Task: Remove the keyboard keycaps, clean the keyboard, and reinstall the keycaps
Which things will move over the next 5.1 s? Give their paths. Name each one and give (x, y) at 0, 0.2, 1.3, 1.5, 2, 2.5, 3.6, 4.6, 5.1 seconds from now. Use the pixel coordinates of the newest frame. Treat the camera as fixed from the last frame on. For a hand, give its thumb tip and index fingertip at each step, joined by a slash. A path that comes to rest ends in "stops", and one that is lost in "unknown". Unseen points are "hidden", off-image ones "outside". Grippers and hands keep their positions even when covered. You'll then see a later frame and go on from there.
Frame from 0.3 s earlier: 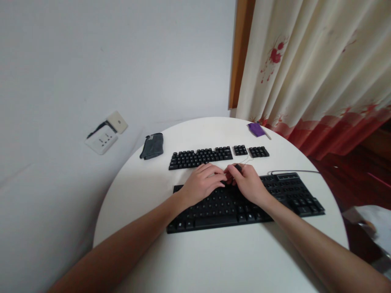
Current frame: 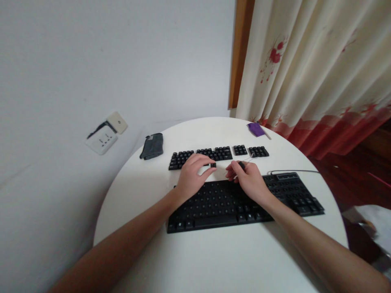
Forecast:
wire keycap puller: (241, 165) (244, 163) (249, 159) (250, 158) (252, 157) (243, 180) (239, 185) (244, 163) (242, 164)
small black keycap: hidden hidden hidden hidden hidden (241, 208) (241, 207) (227, 169) (226, 170)
left hand: (216, 169)/(216, 164) (208, 157)/(206, 154) (214, 165)/(215, 151) (213, 165)/(214, 151) (211, 165)/(213, 151) (214, 162)/(217, 153) (212, 160)/(217, 156) (228, 174)/(228, 165) (226, 173)/(228, 167)
right hand: (230, 161)/(226, 172) (233, 158)/(229, 168) (239, 154)/(233, 164) (239, 154)/(234, 165) (240, 152)/(235, 163) (234, 186)/(234, 192) (229, 193)/(236, 205) (233, 158)/(229, 167) (231, 160)/(226, 168)

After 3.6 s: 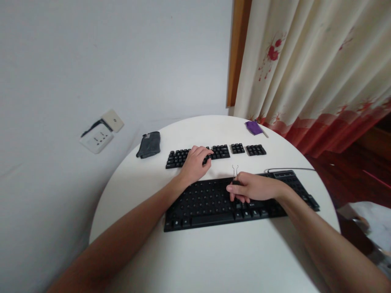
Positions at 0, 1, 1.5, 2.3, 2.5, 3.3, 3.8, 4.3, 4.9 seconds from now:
wire keycap puller: (236, 183) (241, 161) (239, 162) (238, 162) (238, 162) (242, 161) (248, 157) stops
small black keycap: (238, 205) (224, 167) (223, 168) (224, 169) (225, 170) (216, 155) (211, 161) stops
left hand: (209, 159)/(215, 154) (225, 172)/(225, 163) (223, 172)/(225, 165) (225, 172)/(226, 169) (226, 173)/(229, 169) (220, 157)/(220, 153) (218, 165)/(217, 162) (215, 164)/(216, 153) (215, 163)/(216, 152)
right hand: (226, 191)/(233, 203) (230, 157)/(226, 166) (228, 159)/(223, 166) (228, 159)/(225, 167) (229, 159)/(225, 165) (231, 156)/(229, 166) (237, 151)/(233, 160) stops

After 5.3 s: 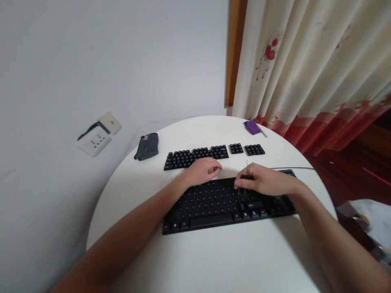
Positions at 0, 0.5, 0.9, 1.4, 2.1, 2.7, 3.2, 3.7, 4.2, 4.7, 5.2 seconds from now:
wire keycap puller: (246, 177) (247, 186) (245, 192) (239, 172) (244, 157) (241, 161) (246, 156) (260, 149) stops
small black keycap: (243, 207) (243, 207) (239, 201) (235, 194) (226, 164) (228, 167) (226, 164) (222, 157) (216, 160) stops
left hand: (220, 170)/(222, 172) (220, 170)/(222, 171) (220, 170)/(222, 171) (220, 167)/(223, 168) (228, 168)/(229, 161) (227, 170)/(231, 171) (228, 165)/(230, 163) (227, 161)/(227, 158) (220, 163)/(219, 160) (219, 163)/(220, 151) (218, 163)/(220, 151)
right hand: (235, 182)/(235, 190) (239, 196)/(239, 200) (239, 209)/(239, 211) (228, 178)/(232, 188) (232, 153)/(227, 162) (230, 157)/(228, 168) (235, 151)/(231, 163) (249, 141)/(242, 153) stops

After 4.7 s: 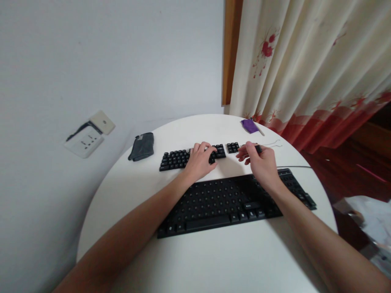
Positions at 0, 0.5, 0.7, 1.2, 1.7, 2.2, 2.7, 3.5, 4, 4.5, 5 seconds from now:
long black Shift keycap: (252, 205) (252, 205) (252, 205) (252, 205) (252, 205) (260, 207) (259, 206) (259, 206) (256, 201) (244, 173) (222, 153)
left hand: (215, 163)/(217, 151) (215, 163)/(217, 151) (215, 163)/(217, 150) (220, 162)/(223, 159) (212, 147)/(221, 144) (260, 217)/(266, 206) (263, 214)/(264, 207) (261, 211)/(259, 204) (254, 207)/(258, 202) (251, 184)/(253, 172) (223, 156)/(225, 149)

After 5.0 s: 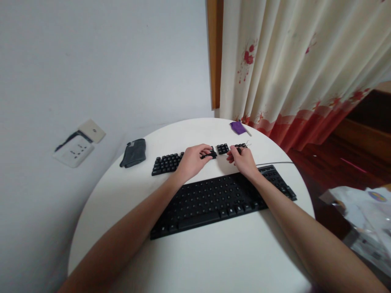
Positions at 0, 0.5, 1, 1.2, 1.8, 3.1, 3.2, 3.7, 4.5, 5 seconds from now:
wire keycap puller: (239, 150) (247, 145) (245, 147) (245, 146) (245, 146) (258, 143) (262, 141) (289, 156) (269, 186) (276, 176)
long black Shift keycap: (211, 155) (216, 161) (212, 160) stops
small black arrow keycap: hidden hidden hidden hidden hidden hidden hidden hidden (260, 196) (255, 186)
left hand: (212, 157)/(214, 150) (218, 164)/(219, 161) (214, 162)/(215, 161) (213, 162)/(214, 161) (213, 162)/(214, 156) (202, 182)/(208, 183) stops
right hand: (231, 146)/(227, 155) (240, 141)/(235, 150) (237, 142)/(233, 151) (237, 142)/(233, 150) (237, 141)/(233, 151) (250, 133)/(241, 143) (255, 130)/(245, 140) (272, 150)/(267, 158) (258, 184)/(258, 192) (260, 168)/(259, 180)

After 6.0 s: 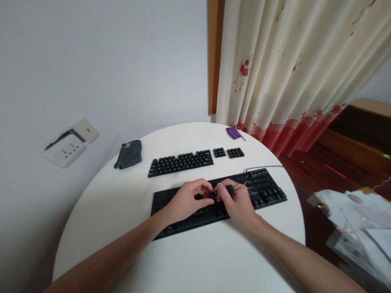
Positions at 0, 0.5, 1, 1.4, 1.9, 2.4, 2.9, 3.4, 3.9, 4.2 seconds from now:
wire keycap puller: (230, 190) (229, 187) (230, 187) (232, 191) (232, 194) (231, 195) (230, 196) (286, 179) (277, 180) (272, 181)
small black arrow keycap: (211, 195) (212, 191) (203, 182) (214, 160) (221, 160) stops
left hand: (213, 203)/(214, 193) (212, 194)/(214, 191) (203, 184)/(205, 178) (216, 163)/(217, 159) (222, 163)/(220, 160) (223, 162)/(222, 159) (212, 150)/(217, 150) (251, 173)/(255, 177) (256, 176)/(261, 179) (256, 176)/(261, 179)
right hand: (219, 185)/(218, 199) (219, 182)/(212, 186) (220, 181)/(215, 192) (221, 184)/(216, 193) (223, 188)/(218, 198) (221, 190)/(217, 199) (219, 192)/(214, 199) (272, 178)/(271, 179) (265, 187)/(266, 189) (263, 190)/(265, 193)

